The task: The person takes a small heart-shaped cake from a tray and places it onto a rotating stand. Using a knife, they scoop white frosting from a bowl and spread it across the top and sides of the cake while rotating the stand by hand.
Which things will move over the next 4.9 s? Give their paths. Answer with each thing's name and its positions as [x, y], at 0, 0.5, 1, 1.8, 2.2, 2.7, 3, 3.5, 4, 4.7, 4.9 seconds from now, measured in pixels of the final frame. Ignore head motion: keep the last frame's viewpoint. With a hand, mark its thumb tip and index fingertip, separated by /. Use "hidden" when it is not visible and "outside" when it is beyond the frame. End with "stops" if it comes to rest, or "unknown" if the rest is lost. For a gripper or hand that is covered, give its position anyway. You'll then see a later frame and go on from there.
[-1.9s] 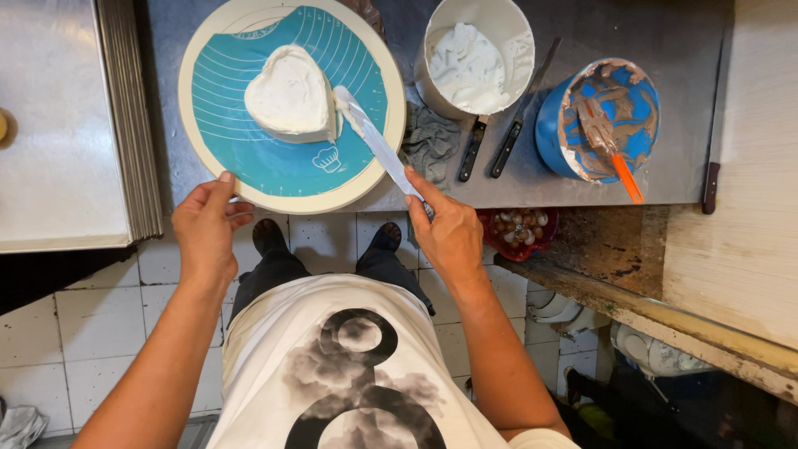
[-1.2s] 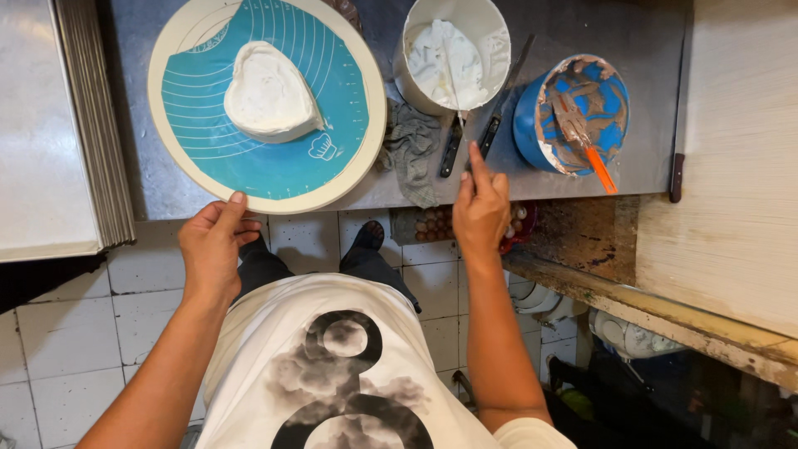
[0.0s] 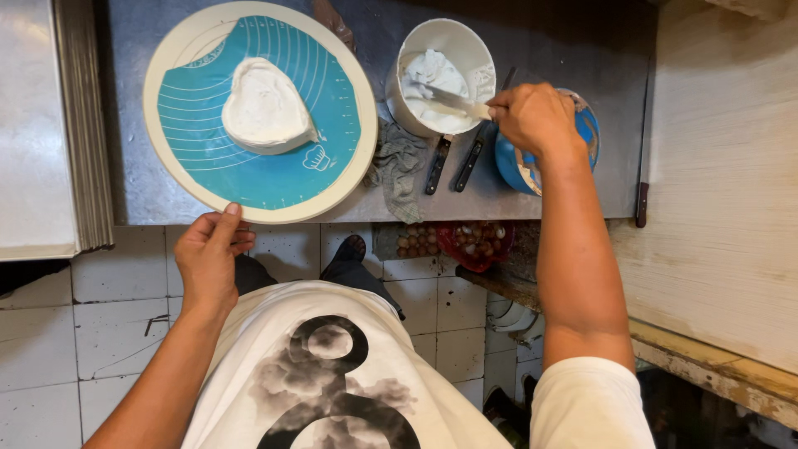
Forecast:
round cake turntable with blue mat: [261, 112] [260, 114] [256, 116] [256, 116] [256, 116] [256, 116] [258, 117] [249, 125] [245, 128] stops
white frosted heart-shaped cake: [267, 106] [267, 109] [261, 107] [261, 107] [261, 107] [261, 107] [262, 110] [255, 109] stops
serrated knife with black handle: [443, 148] [443, 148] [445, 151] [450, 230] [462, 190] [485, 116] [464, 159] [374, 147] [216, 133] [183, 144] [150, 113]
crumpled grey cloth: [397, 165] [397, 165] [397, 165] [392, 178] [390, 195] stops
left hand: [234, 206]/[237, 223] [232, 207]/[245, 221] [422, 196]/[425, 179] [385, 189]/[385, 164] [341, 240]/[338, 223] [276, 243]/[267, 228] [256, 224]/[261, 224] [198, 207]/[206, 207] [182, 202]/[192, 203] [178, 204]/[188, 205] [187, 210]/[195, 213]
right hand: [495, 108]/[495, 108] [497, 120]/[509, 111] [439, 165]/[462, 140] [467, 273]/[454, 252] [538, 181]/[537, 166] [512, 125]/[505, 120] [481, 190]/[473, 182] [428, 167]/[398, 143] [190, 123]/[172, 136] [143, 142]/[142, 154] [108, 106]/[89, 113]

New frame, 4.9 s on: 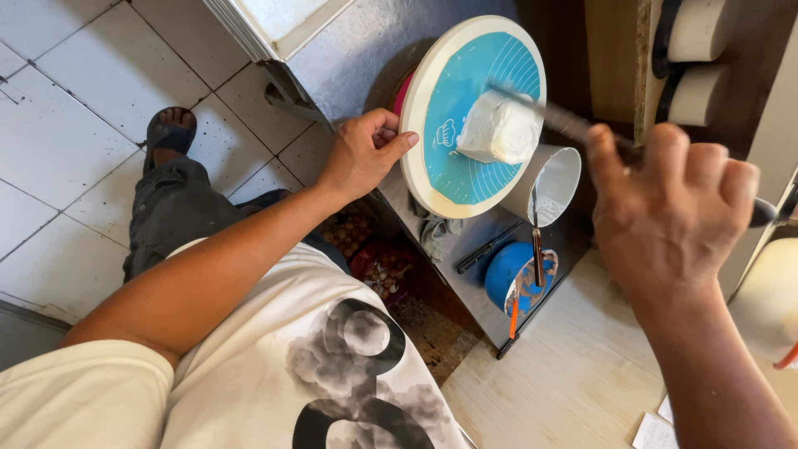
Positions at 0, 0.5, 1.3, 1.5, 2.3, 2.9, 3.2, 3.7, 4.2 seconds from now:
serrated knife with black handle: [586, 131] [546, 236] [483, 293] [528, 266] [441, 311] [583, 279] [648, 233] [621, 245] [584, 255]
crumpled grey cloth: [439, 232] [439, 232] [441, 229] [428, 236] [439, 232] [462, 225] stops
left hand: [415, 137]/[405, 140] [389, 162]/[394, 161] [443, 220]/[448, 204] [432, 235]/[426, 233] [452, 228]/[446, 215] [414, 218]/[420, 216] [402, 113]/[411, 113] [410, 124]/[413, 112] [410, 125]/[411, 113]
right hand: [632, 137]/[603, 115] [527, 271]/[541, 252] [472, 317]/[477, 302] [501, 290]/[520, 280] [418, 347]/[432, 333] [550, 318]/[554, 304] [664, 295]/[690, 284] [653, 281]/[641, 270] [611, 277]/[600, 271]

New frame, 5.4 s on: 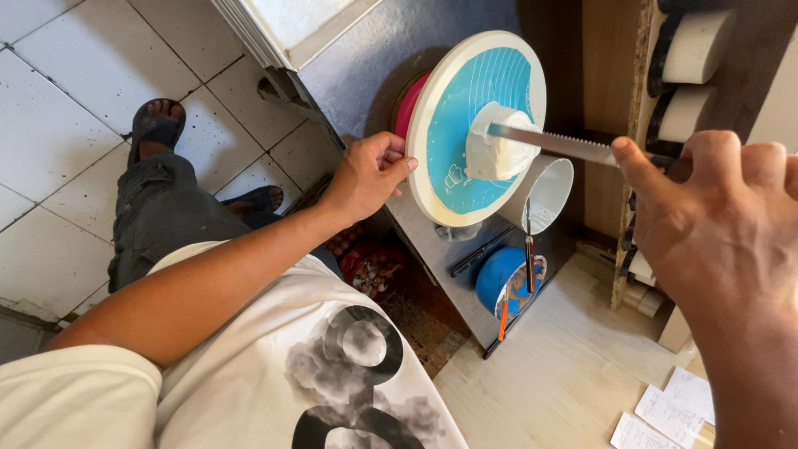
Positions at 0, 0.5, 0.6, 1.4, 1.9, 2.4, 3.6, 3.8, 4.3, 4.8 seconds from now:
serrated knife with black handle: [592, 152] [575, 139] [568, 148] [553, 183] [554, 171] [559, 156] [552, 175] [542, 189] [551, 166] [556, 153]
left hand: [415, 162]/[414, 158] [415, 162]/[414, 159] [415, 161]/[415, 157] [423, 109]/[425, 98] [422, 108]/[424, 96] [415, 130]/[415, 121] [421, 107]/[420, 98] [422, 106]/[421, 97] [420, 114]/[419, 105] [412, 145]/[410, 141]
right hand: [650, 168]/[623, 142] [614, 142]/[601, 133] [606, 150]/[593, 140] [602, 188]/[568, 162] [602, 169]/[575, 165] [603, 163]/[588, 160] [592, 182]/[573, 178] [573, 191]/[568, 187] [598, 169]/[576, 172] [617, 168]/[585, 160]

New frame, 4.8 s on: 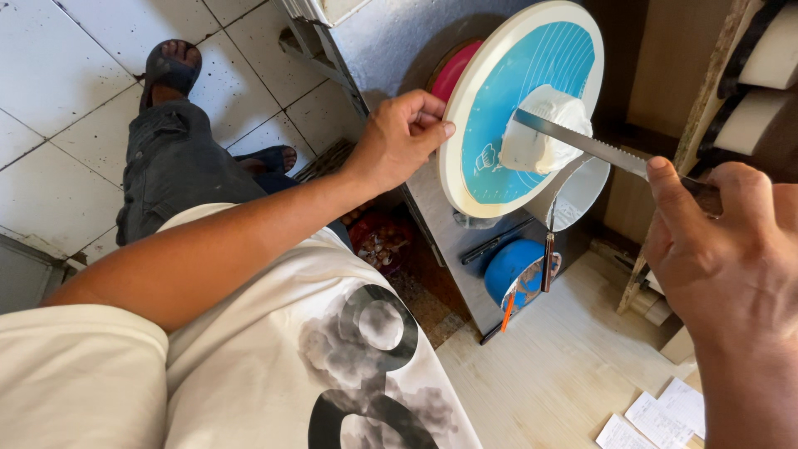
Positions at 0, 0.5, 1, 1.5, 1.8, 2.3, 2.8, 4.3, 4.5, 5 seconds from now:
round cake turntable with blue mat: [521, 109] [519, 108] [521, 109] [521, 111] [523, 111] [520, 111] [532, 118] [536, 129] [543, 131] [543, 123]
white frosted heart-shaped cake: [546, 130] [544, 133] [544, 132] [543, 132] [543, 132] [541, 134] [556, 142] [544, 131] [555, 137] [567, 147]
serrated knife with black handle: [617, 157] [616, 157] [613, 167] [610, 174] [615, 173] [613, 165] [707, 146] [514, 288] [571, 311] [734, 224]
left hand: [452, 128]/[450, 123] [449, 165]/[435, 167] [456, 167]/[432, 172] [463, 147]/[430, 156] [467, 121]/[441, 134] [459, 141]/[435, 154] [461, 163]/[435, 168] [451, 174]/[446, 167] [463, 192]/[453, 188] [462, 178]/[445, 182]
right hand: [688, 184]/[651, 169] [681, 181]/[648, 168] [667, 174]/[643, 181] [662, 187]/[644, 189] [665, 182]/[646, 185] [672, 176]/[643, 177] [726, 208]/[736, 180] [492, 314]/[510, 308] [538, 335]/[548, 336] [771, 267]/[764, 256]

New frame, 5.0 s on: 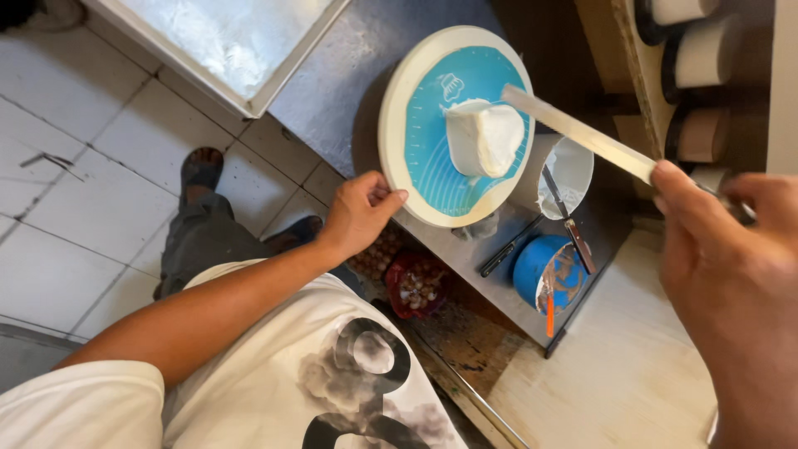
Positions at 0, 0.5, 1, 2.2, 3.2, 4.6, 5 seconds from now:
round cake turntable with blue mat: [456, 126] [447, 121] [447, 122] [446, 128] stops
white frosted heart-shaped cake: [485, 138] [476, 136] [477, 136] [473, 137] [467, 138] stops
serrated knife with black handle: [623, 157] [526, 117] [528, 136] [523, 171] [523, 163] [517, 162] [530, 142]
left hand: [404, 193]/[392, 200] [406, 209]/[392, 214] [405, 206]/[395, 211] [399, 189]/[380, 195] [393, 175]/[377, 181] [392, 168]/[374, 174] [390, 166]/[377, 171]
right hand: [672, 185]/[659, 177] [556, 111]/[555, 116] [556, 130]/[560, 141] [552, 165]/[557, 180] [553, 158]/[554, 166] [548, 157]/[545, 171] [583, 157]/[567, 149]

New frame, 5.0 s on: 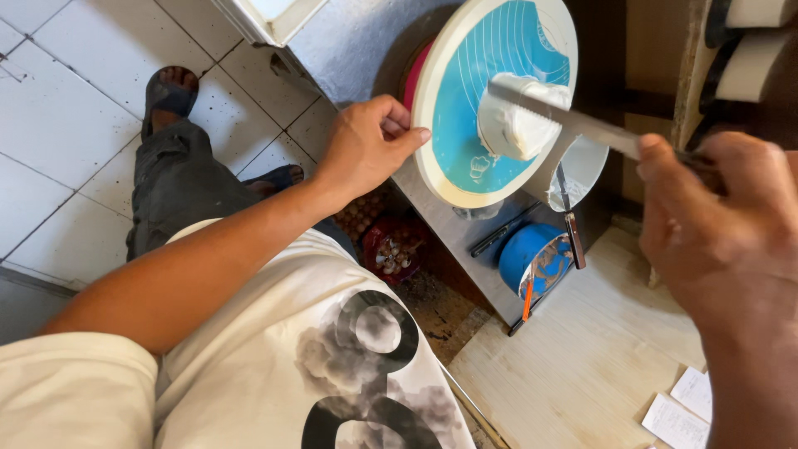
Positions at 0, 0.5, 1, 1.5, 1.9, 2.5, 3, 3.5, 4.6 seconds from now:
round cake turntable with blue mat: [495, 97] [502, 101] [506, 104] [499, 102] [484, 100] [483, 97] stops
white frosted heart-shaped cake: [521, 117] [526, 115] [526, 116] [528, 117] [515, 114] [512, 113] [513, 111] [510, 111] [506, 111]
serrated knife with black handle: [605, 133] [618, 238] [568, 246] [661, 237] [600, 139] [587, 122] [578, 163] [567, 168] [565, 176]
left hand: [428, 134]/[411, 137] [423, 127]/[407, 123] [425, 132]/[410, 125] [423, 138]/[409, 138] [420, 117]/[407, 119] [420, 126]/[404, 129] [425, 94]/[411, 97] [427, 85]/[412, 89] [428, 79]/[414, 83]
right hand: [664, 160]/[649, 149] [646, 254]/[638, 255] [584, 274]/[574, 273] [719, 272]/[710, 252] [657, 151]/[630, 147] [628, 116]/[625, 133] [618, 156]/[614, 177] [608, 167]/[593, 173] [594, 177]/[604, 202]

